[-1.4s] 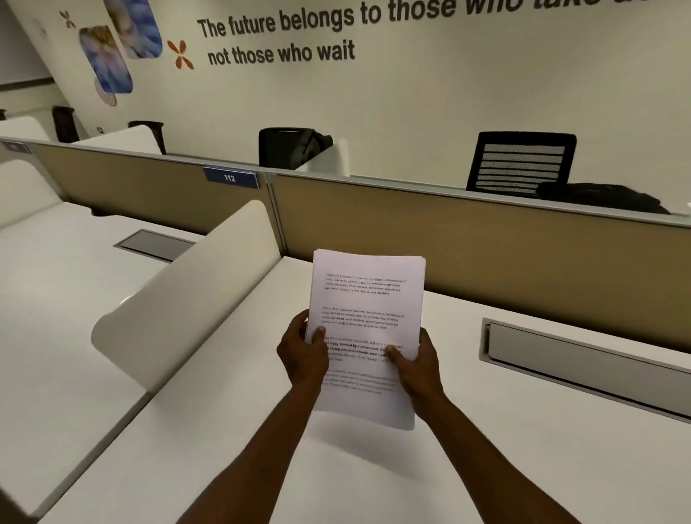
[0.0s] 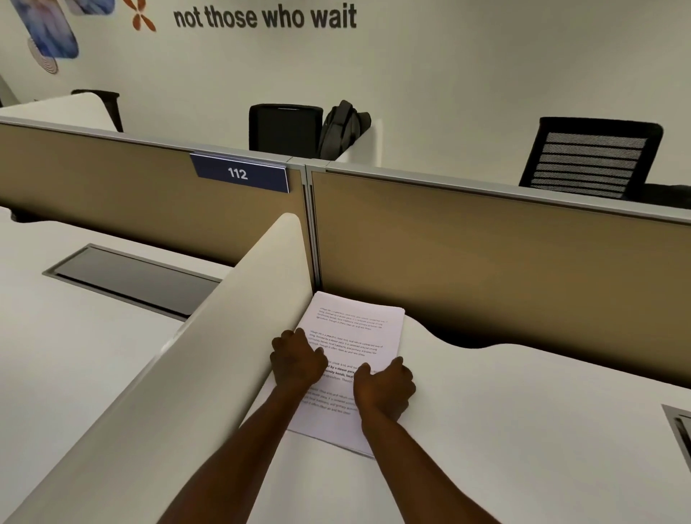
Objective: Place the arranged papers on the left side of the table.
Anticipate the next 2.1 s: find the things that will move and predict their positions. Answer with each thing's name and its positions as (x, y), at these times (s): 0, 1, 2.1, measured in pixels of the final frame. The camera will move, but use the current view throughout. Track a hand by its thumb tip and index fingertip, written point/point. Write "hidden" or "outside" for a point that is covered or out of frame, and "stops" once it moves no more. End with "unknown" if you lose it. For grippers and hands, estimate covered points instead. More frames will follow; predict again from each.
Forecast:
right hand: (364, 365)/(393, 360) (365, 385)/(390, 364) (364, 385)/(387, 371)

